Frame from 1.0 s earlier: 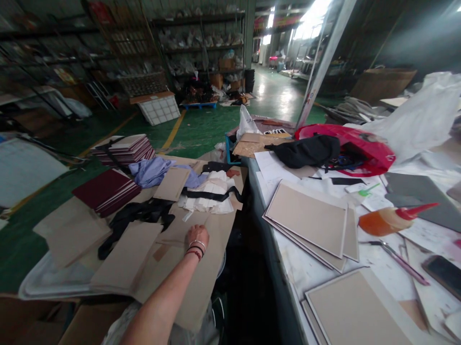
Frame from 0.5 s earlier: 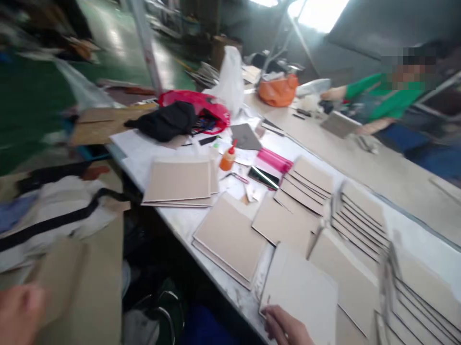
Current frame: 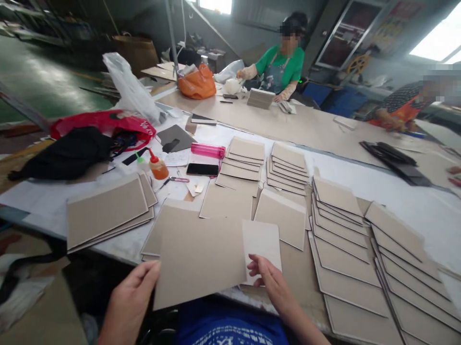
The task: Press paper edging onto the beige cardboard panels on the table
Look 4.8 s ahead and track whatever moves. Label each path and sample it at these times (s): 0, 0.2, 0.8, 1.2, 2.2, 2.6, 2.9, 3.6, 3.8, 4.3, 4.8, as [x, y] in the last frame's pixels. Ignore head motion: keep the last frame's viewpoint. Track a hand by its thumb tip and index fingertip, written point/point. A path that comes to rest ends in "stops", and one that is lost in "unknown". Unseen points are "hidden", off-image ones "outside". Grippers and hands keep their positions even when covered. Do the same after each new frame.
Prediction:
beige paper sheet: [200, 260] [241, 257] [252, 254] stops
left hand: [168, 264]/[169, 266] [210, 253]/[207, 261] [222, 250]/[221, 257] stops
right hand: [260, 259]/[248, 258] [283, 262]/[276, 268] [279, 263]/[284, 268] [278, 263]/[281, 268] [277, 265]/[279, 267] stops

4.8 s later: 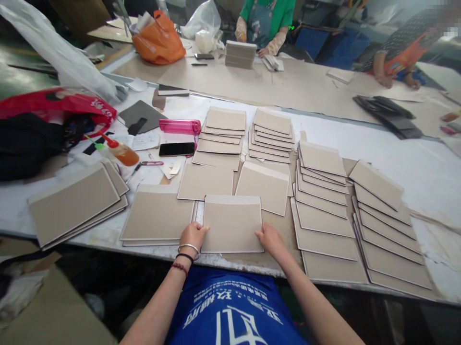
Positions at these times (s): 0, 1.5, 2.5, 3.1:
left hand: [207, 227]/[203, 234] [207, 227]/[203, 234] [216, 230]/[220, 219] [227, 234]/[223, 216]

